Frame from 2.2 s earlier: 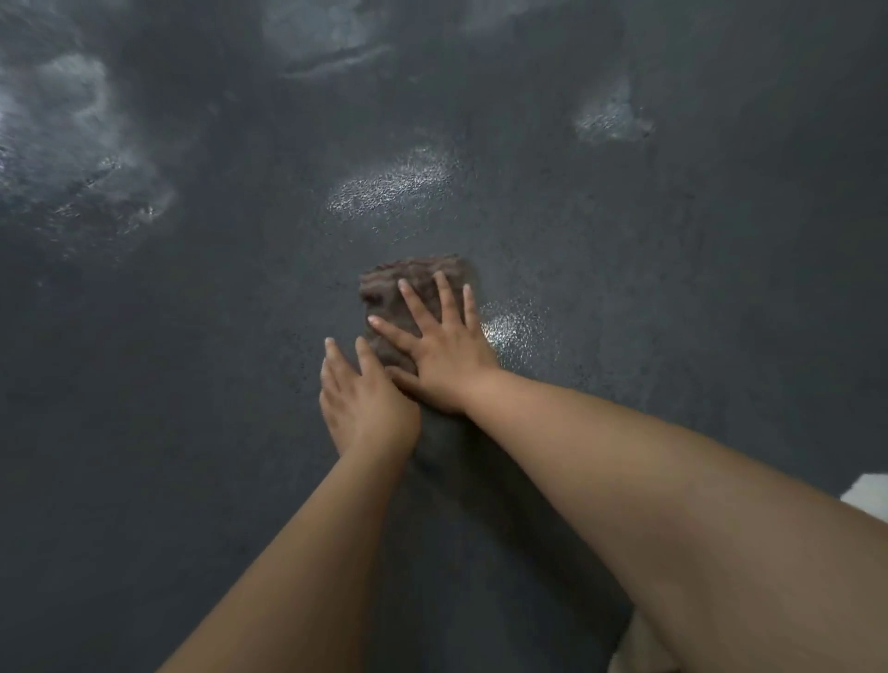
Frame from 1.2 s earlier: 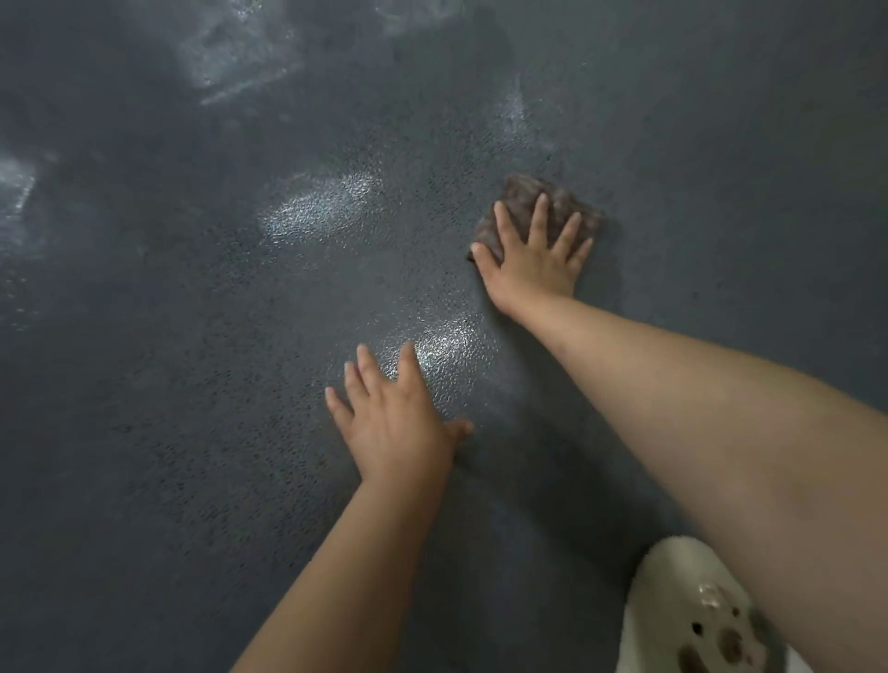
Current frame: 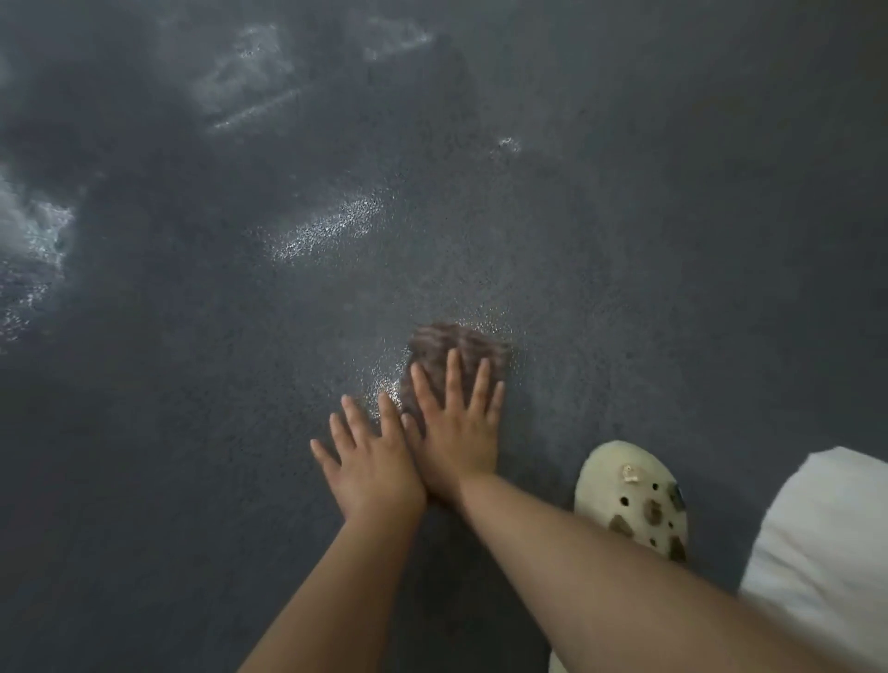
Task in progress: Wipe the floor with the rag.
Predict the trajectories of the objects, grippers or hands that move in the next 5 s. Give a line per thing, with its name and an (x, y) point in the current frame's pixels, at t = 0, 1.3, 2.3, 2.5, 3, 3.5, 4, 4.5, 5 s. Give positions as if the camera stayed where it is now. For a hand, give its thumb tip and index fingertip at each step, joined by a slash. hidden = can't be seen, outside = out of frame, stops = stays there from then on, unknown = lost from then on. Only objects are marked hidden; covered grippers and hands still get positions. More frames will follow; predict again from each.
brown folded rag: (455, 372) (424, 328) (486, 398) (515, 403) (476, 605) (475, 579) (456, 503) (635, 463) (627, 379)
left hand: (411, 455)/(376, 382) (435, 518)/(373, 429) (451, 628)/(392, 520) (439, 629)/(381, 521) outside outside/(463, 597) (470, 616)/(414, 531) (517, 614)/(457, 513) (516, 611)/(460, 512)
right hand: (409, 418)/(423, 394) (398, 363)/(394, 317) (448, 430)/(459, 377) (462, 438)/(492, 388) outside/(483, 646) (509, 661)/(496, 586) (433, 568)/(420, 501) (580, 491)/(603, 452) (570, 394)/(600, 354)

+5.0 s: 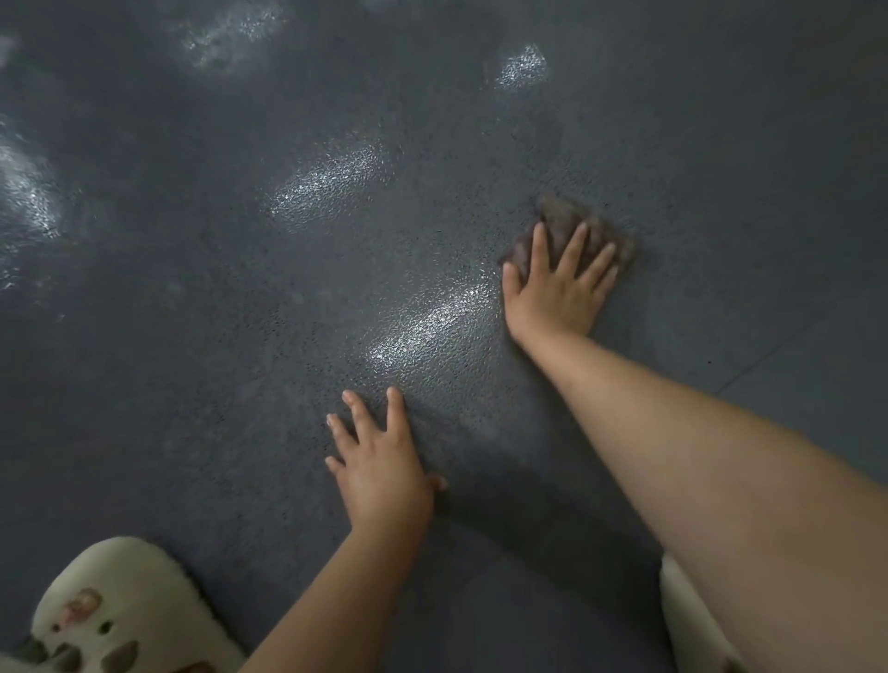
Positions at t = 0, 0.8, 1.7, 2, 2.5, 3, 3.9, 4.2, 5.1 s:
brown folded rag: (569, 250) (502, 385) (310, 466) (337, 297) (182, 439) (157, 350) (108, 663) outside outside
left hand: (439, 470)/(386, 377) (438, 472)/(382, 379) (270, 589)/(174, 495) (277, 591)/(181, 495) (275, 589)/(184, 498) (277, 591)/(184, 496) outside outside outside/(88, 612)
right hand: (509, 268)/(543, 227) (466, 435)/(474, 390) (319, 538)/(305, 494) (307, 337)/(303, 288) (215, 507)/(201, 479) (133, 412)/(110, 368) outside outside (190, 589)/(187, 543)

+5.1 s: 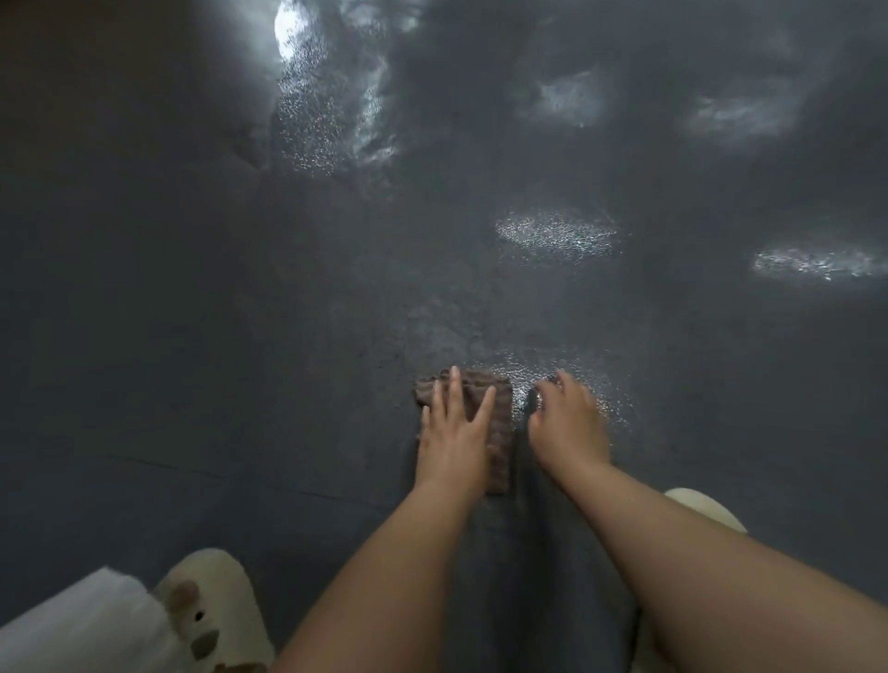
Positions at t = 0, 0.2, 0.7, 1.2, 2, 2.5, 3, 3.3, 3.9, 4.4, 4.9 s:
brown folded rag: (468, 423) (472, 423) (458, 323) (500, 325) (291, 325) (251, 300) (310, 402) (231, 381) (361, 466) (231, 463) (390, 460)
left hand: (484, 432)/(485, 371) (512, 430)/(475, 396) (486, 323)/(471, 277) (538, 338)/(533, 294) (324, 314)/(292, 285) (275, 286)/(242, 262) (343, 391)/(321, 379) (260, 368)/(226, 334) (396, 480)/(375, 439) (265, 444)/(215, 432) (425, 471)/(399, 418)
right hand: (541, 408)/(539, 383) (560, 397)/(564, 379) (548, 360)/(567, 350) (539, 372)/(560, 361) (388, 324)/(390, 286) (333, 336)/(332, 297) (348, 340)/(354, 309) (380, 396)/(393, 369) (427, 459)/(450, 434) (439, 462)/(452, 421) (475, 451)/(487, 427)

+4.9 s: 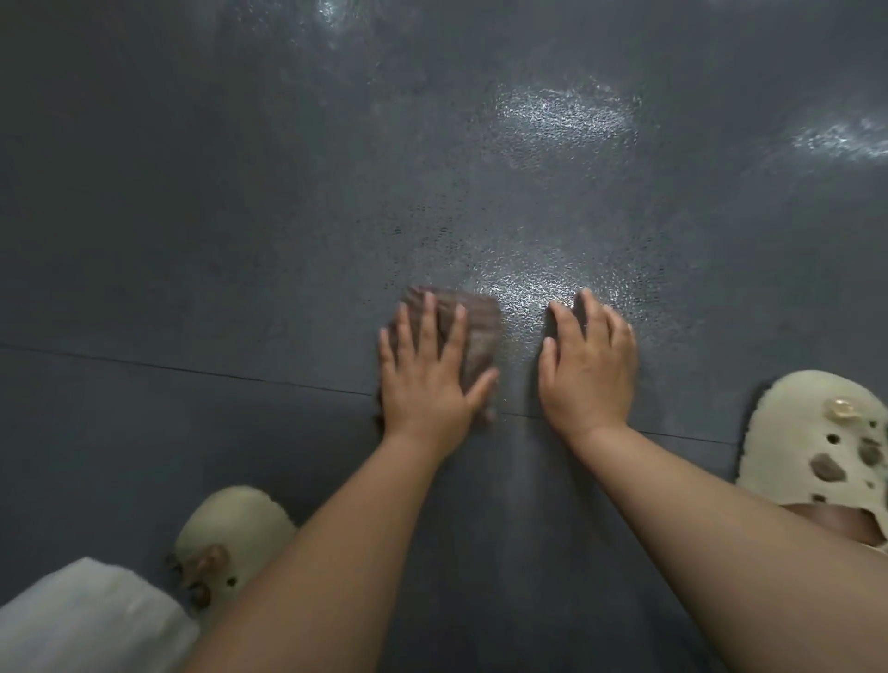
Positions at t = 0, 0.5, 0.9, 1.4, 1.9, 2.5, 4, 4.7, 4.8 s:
brown folded rag: (444, 355) (370, 159) (468, 293) (395, 150) (454, 132) (541, 348) (437, 213) (575, 326) (546, 370)
left hand: (488, 365)/(450, 307) (423, 154)/(372, 111) (517, 340)/(506, 272) (434, 152)/(398, 102) (508, 138)/(479, 81) (560, 400)/(560, 350) (501, 424)/(473, 324) (496, 434)/(467, 321) (494, 430)/(467, 320)
right hand: (549, 339)/(555, 313) (550, 334)/(558, 301) (555, 329)/(556, 300) (575, 282)/(581, 260) (602, 278)/(604, 259) (598, 344)/(595, 325) (407, 255)/(401, 205) (530, 365)/(551, 320) (502, 423)/(516, 371)

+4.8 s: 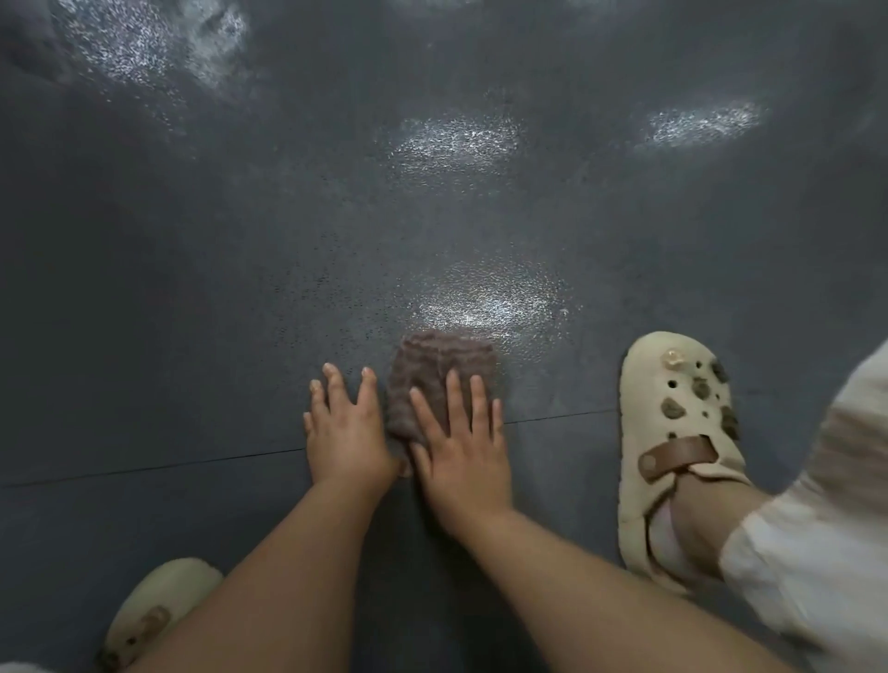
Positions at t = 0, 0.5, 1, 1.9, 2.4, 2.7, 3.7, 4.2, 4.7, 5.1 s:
brown folded rag: (444, 386) (541, 293) (519, 390) (596, 358) (606, 248) (783, 293) (781, 381) (778, 291) outside (786, 394)
left hand: (408, 454)/(361, 359) (414, 464)/(362, 359) (413, 465)/(365, 363) (531, 396)/(517, 314) (557, 429)/(518, 315) (557, 431)/(518, 316) (654, 480)/(653, 377) (657, 484)/(648, 376) stops
right hand: (413, 445)/(419, 394) (511, 331)/(531, 283) (477, 424)/(513, 388) (543, 376)/(587, 342) (583, 266)/(593, 218) (744, 293)/(780, 267) (734, 384)/(761, 369) (742, 295)/(766, 255) (847, 354)/outside (737, 377)/(800, 373)

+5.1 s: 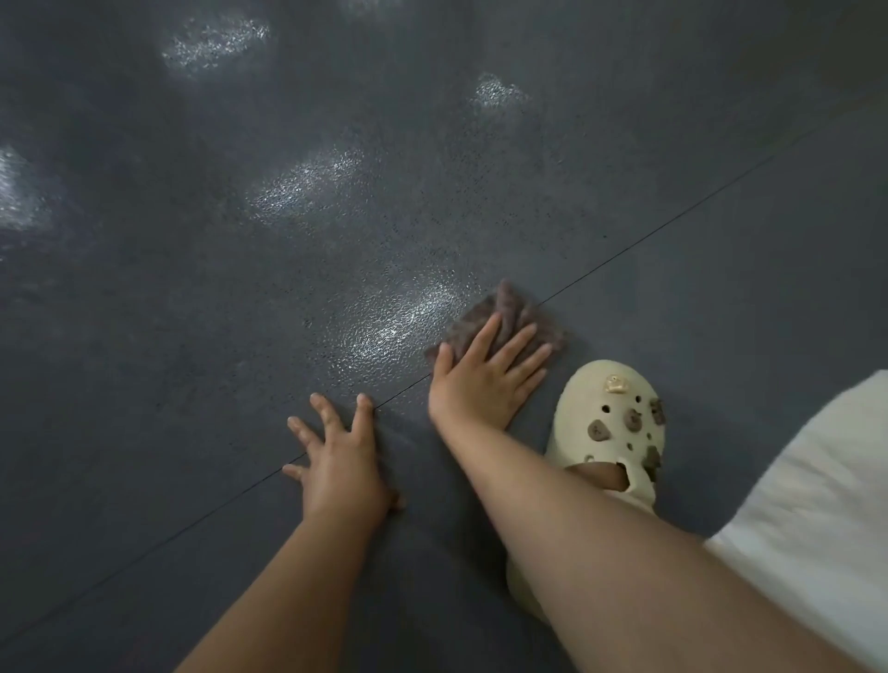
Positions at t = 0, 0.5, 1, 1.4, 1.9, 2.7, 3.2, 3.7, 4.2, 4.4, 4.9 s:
brown folded rag: (497, 340) (502, 266) (287, 482) (269, 599) (266, 642) (380, 385) (209, 346) (31, 585) outside outside outside
left hand: (403, 493)/(357, 389) (402, 496)/(360, 390) (230, 628)/(196, 532) outside outside/(190, 672) (432, 388)/(407, 326) (245, 334)/(205, 289) (101, 528)/(32, 502) outside outside outside
right hand: (448, 345)/(503, 314) (461, 283)/(493, 239) (281, 551)/(254, 488) outside/(308, 627) (346, 628)/(338, 571) (475, 362)/(489, 336) (319, 378)/(333, 331) (172, 497)/(195, 457) (90, 662)/(69, 589) (92, 671)/(69, 592) (97, 665)/(81, 589)

